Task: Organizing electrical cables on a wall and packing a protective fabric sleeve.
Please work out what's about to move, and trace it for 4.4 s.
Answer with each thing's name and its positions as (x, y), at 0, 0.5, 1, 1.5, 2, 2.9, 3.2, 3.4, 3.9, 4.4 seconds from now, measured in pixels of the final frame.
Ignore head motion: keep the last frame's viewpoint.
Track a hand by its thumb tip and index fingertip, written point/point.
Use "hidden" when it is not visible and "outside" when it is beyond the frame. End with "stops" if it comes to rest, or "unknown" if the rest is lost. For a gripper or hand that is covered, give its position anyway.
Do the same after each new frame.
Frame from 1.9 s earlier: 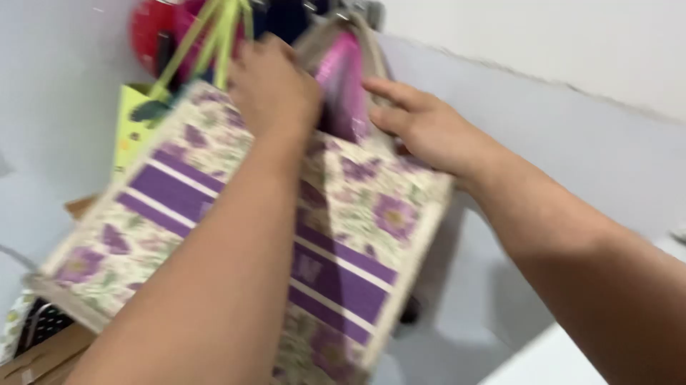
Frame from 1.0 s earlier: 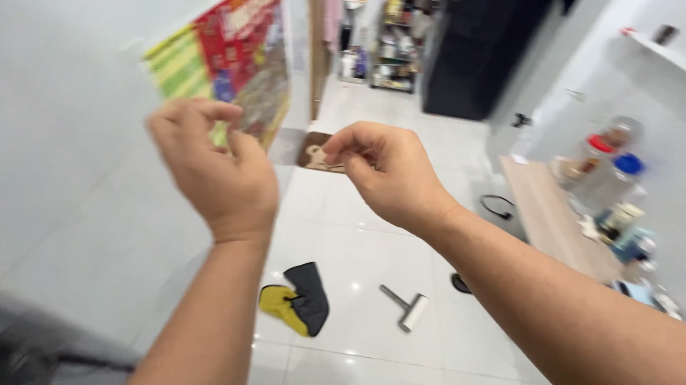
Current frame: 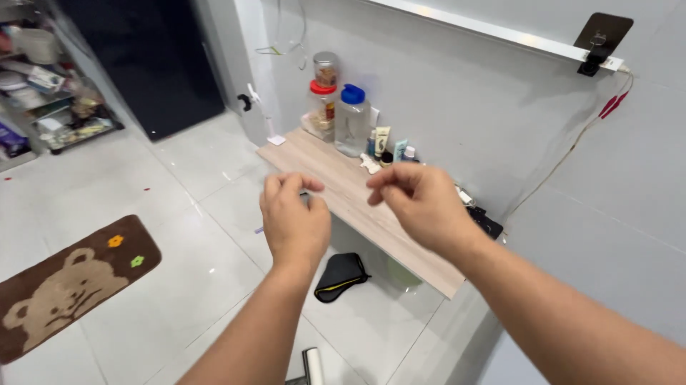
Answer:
clear round container with green lid: (401, 275) (401, 275) (401, 275) (401, 275) (393, 285) (379, 305) (367, 312) (361, 306) (382, 249) (390, 213)
left hand: (313, 205)/(317, 196) (378, 234)/(377, 230) (375, 269)/(377, 270) (398, 268)/(382, 272) (390, 270)/(390, 270) (362, 314)/(360, 317) (346, 322)/(343, 324) (340, 321)/(337, 323) (361, 251)/(357, 249) (391, 215)/(380, 208)
right hand: (385, 189)/(373, 189) (414, 210)/(416, 214) (402, 235)/(402, 235) (396, 254)/(392, 252) (418, 264)/(413, 262) (415, 298)/(409, 297) (398, 309)/(398, 285) (391, 309)/(393, 283) (403, 267)/(406, 235) (415, 273)/(410, 255)

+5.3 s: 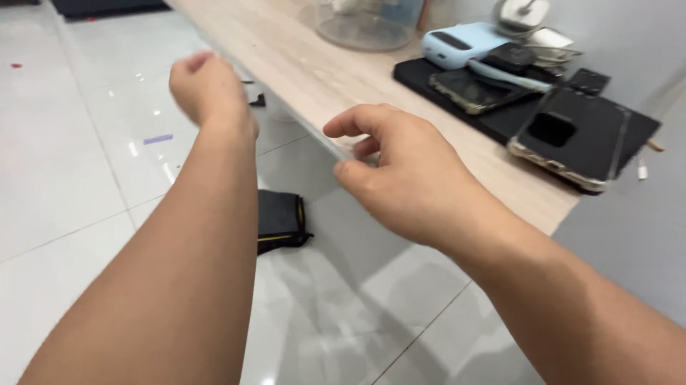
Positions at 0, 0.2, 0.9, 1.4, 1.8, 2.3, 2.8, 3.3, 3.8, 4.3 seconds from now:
dark gray and yellow cloth: (279, 219) (279, 219) (261, 223) (274, 237) (276, 223) (311, 69) (404, 120) (394, 103) (407, 140) (391, 115)
left hand: (219, 65)/(214, 55) (208, 162)/(208, 165) (247, 236)/(211, 230) (268, 282)/(260, 271) (247, 223)/(229, 219) (206, 91)/outside (440, 80)/(391, 68) (403, 128)/(364, 72) (449, 173)/(399, 100) (411, 146)/(359, 83)
right hand: (344, 169)/(333, 133) (305, 171)/(287, 146) (267, 185)/(248, 177) (275, 214)/(255, 209) (275, 204)/(257, 181) (353, 71)/(329, 38) (424, 158)/(401, 129) (433, 134)/(419, 127) (486, 100)/(475, 91) (474, 112)/(457, 105)

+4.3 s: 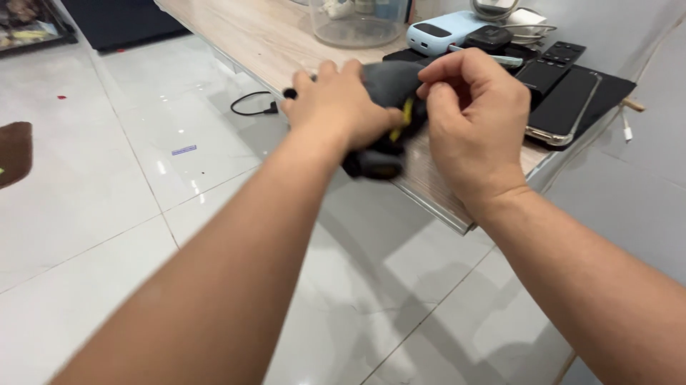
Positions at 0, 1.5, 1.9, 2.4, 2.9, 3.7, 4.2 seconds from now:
dark gray and yellow cloth: (384, 102) (406, 199) (374, 157) (376, 201) (355, 108) (396, 177) (359, 103)
left hand: (396, 122)/(348, 73) (419, 179)/(382, 110) (392, 121)/(352, 76) (400, 173)/(370, 115) (355, 107)/(315, 63) (399, 155)/(395, 108) (369, 105)/(343, 64)
right hand: (439, 84)/(425, 79) (437, 90)/(422, 87) (403, 110)/(386, 103) (433, 89)/(421, 86) (398, 118)/(386, 110) (418, 95)/(402, 89) (395, 110)/(378, 103)

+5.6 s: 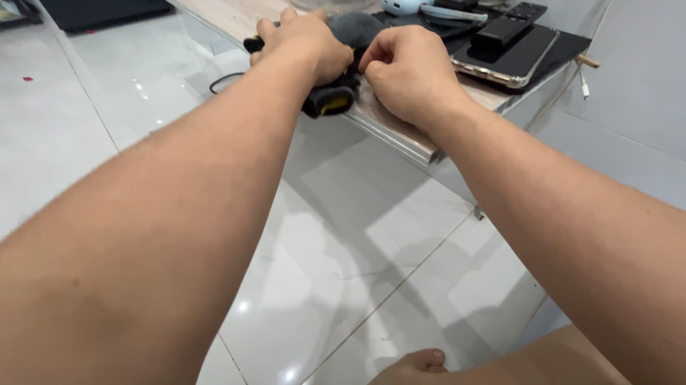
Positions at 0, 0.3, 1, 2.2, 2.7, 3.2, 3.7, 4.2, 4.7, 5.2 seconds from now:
dark gray and yellow cloth: (345, 62) (357, 104) (351, 73) (338, 104) (328, 79) (350, 146) (332, 106) (319, 62) (317, 76) (340, 136)
left hand: (339, 65)/(322, 22) (376, 89)/(340, 53) (351, 68)/(338, 40) (337, 87)/(356, 54) (322, 68)/(318, 41) (369, 104)/(379, 80) (345, 78)/(356, 38) (311, 63)/(305, 34) (318, 69)/(308, 38) (366, 99)/(351, 62)
right hand: (379, 73)/(366, 69) (388, 53)/(376, 52) (380, 63)/(366, 58) (373, 51)/(361, 30) (361, 84)/(353, 78) (392, 37)/(380, 27) (371, 55)/(356, 41) (365, 69)/(357, 67) (369, 58)/(357, 59) (375, 28)/(358, 26)

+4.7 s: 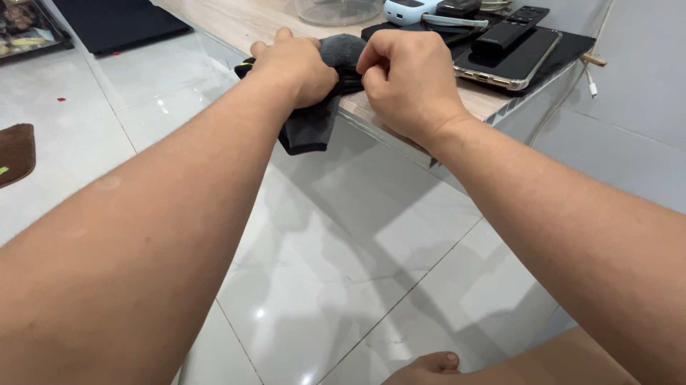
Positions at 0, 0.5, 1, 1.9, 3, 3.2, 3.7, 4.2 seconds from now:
dark gray and yellow cloth: (327, 86) (350, 144) (359, 145) (346, 129) (333, 95) (348, 135) (354, 129) (312, 74)
left hand: (328, 79)/(318, 49) (375, 106)/(359, 72) (376, 104)/(358, 65) (359, 100)/(338, 57) (350, 82)/(314, 48) (378, 106)/(348, 67) (382, 92)/(352, 57) (326, 61)/(297, 54)
right hand: (377, 67)/(365, 68) (382, 38)/(365, 37) (394, 43)/(375, 41) (387, 48)/(373, 49) (385, 41)/(375, 43) (390, 38)/(375, 35) (390, 38)/(376, 37) (379, 43)/(370, 47)

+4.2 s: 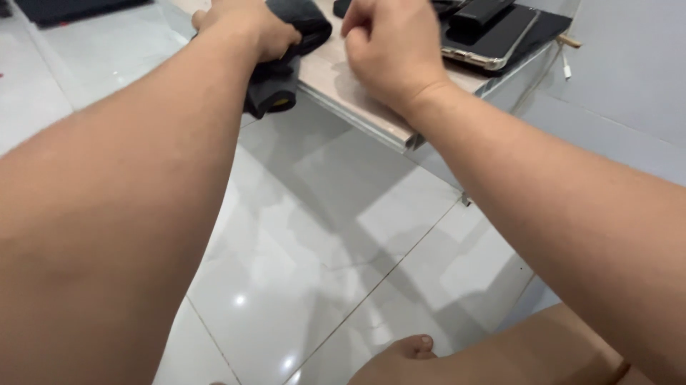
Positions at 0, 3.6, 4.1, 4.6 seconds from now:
dark gray and yellow cloth: (285, 56) hidden hidden (288, 94)
right hand: (359, 23)/(349, 27) (407, 110)/(386, 109) (402, 113)/(381, 111) (412, 110)/(390, 108)

